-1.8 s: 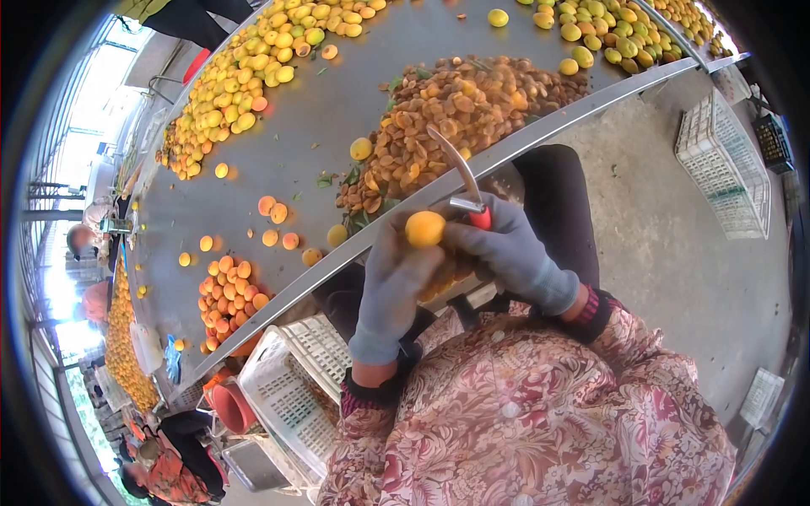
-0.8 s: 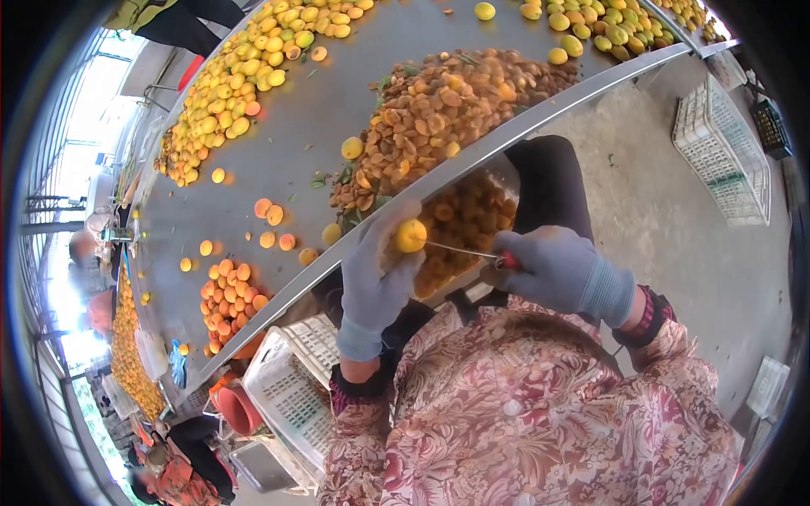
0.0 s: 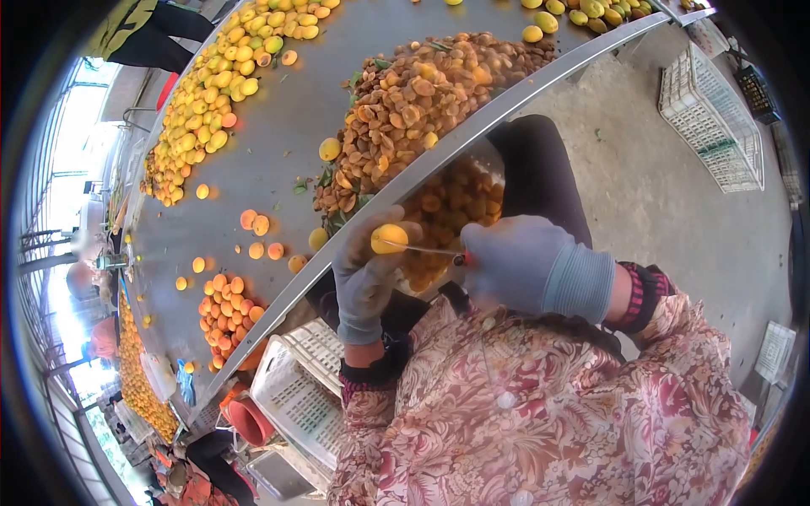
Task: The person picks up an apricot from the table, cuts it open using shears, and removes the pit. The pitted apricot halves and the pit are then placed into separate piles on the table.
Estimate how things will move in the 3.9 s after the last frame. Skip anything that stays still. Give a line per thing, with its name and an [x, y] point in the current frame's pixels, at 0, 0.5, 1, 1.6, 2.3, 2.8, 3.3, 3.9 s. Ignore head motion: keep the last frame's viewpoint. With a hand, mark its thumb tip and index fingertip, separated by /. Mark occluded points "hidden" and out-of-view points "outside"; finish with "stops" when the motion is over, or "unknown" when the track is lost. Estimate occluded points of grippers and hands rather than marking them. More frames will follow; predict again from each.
red-handled curved knife: [456, 256] [442, 245] [443, 233] [438, 227] [477, 209] [445, 161] [417, 177] [444, 168]
yellow-orange apricot: [389, 240] [393, 217] [399, 209] [405, 204] [375, 208] hidden hidden hidden
left hand: [397, 255]/[394, 212] [373, 231]/[405, 187] [377, 216]/[410, 185] [383, 206]/[423, 187] [355, 205]/[408, 199] [420, 190]/[409, 182] [429, 186]/[409, 166] [424, 193]/[405, 185]
right hand: [468, 278]/[484, 255] [437, 266]/[462, 254] [435, 255]/[461, 259] [430, 245]/[454, 243] [459, 241]/[469, 237] [419, 168]/[413, 175] [400, 193]/[422, 178] [420, 172]/[417, 181]

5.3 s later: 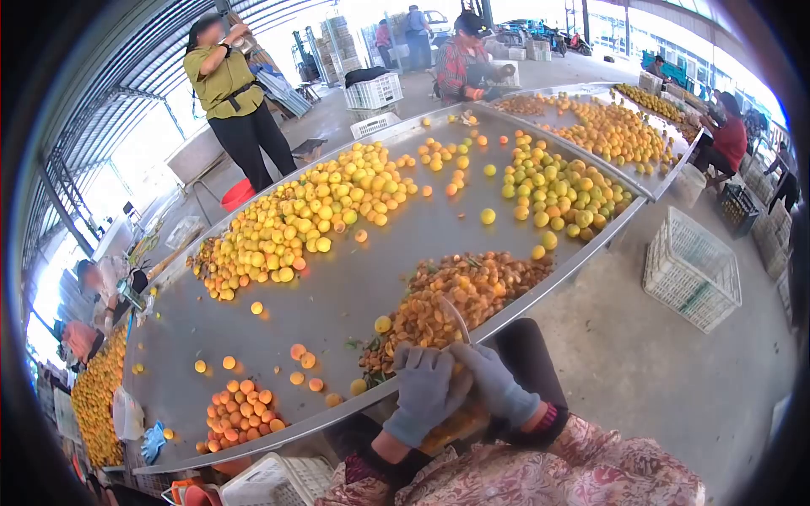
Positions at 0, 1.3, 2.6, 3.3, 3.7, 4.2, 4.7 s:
red-handled curved knife: [464, 336] [468, 332] [483, 338] [505, 325] [527, 315] [527, 320] [512, 302]
yellow-orange apricot: hidden [449, 359] [470, 358] [443, 373] [451, 380] [460, 379] [455, 362]
left hand: [468, 373]/[448, 361] [456, 363]/[445, 347] [440, 379]/[440, 367] [448, 381]/[439, 351] [460, 388]/[452, 366] [472, 387]/[457, 365] [463, 365]/[451, 351]
right hand: [457, 346]/[444, 355] [456, 340]/[447, 355] [476, 336]/[463, 357] [487, 324]/[469, 339] [512, 312]/[489, 304] [510, 313]/[490, 307] [498, 294]/[482, 290]

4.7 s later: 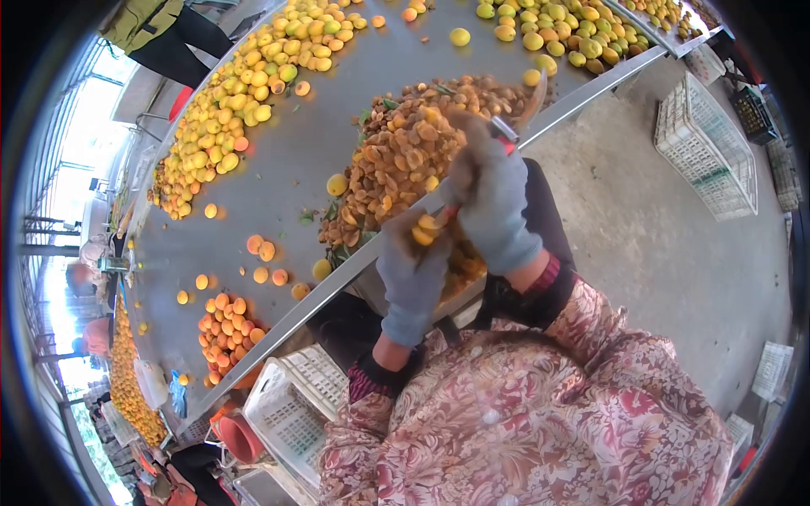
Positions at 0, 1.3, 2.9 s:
red-handled curved knife: [501, 139] [459, 98] [479, 101]
yellow-orange apricot: [427, 230] [390, 177] [383, 183]
left hand: [439, 233]/[419, 215] [389, 181]/[382, 164] [344, 194]/[386, 172]
right hand: [477, 126]/[450, 121] [436, 92]/[422, 93] [462, 63]/[422, 57]

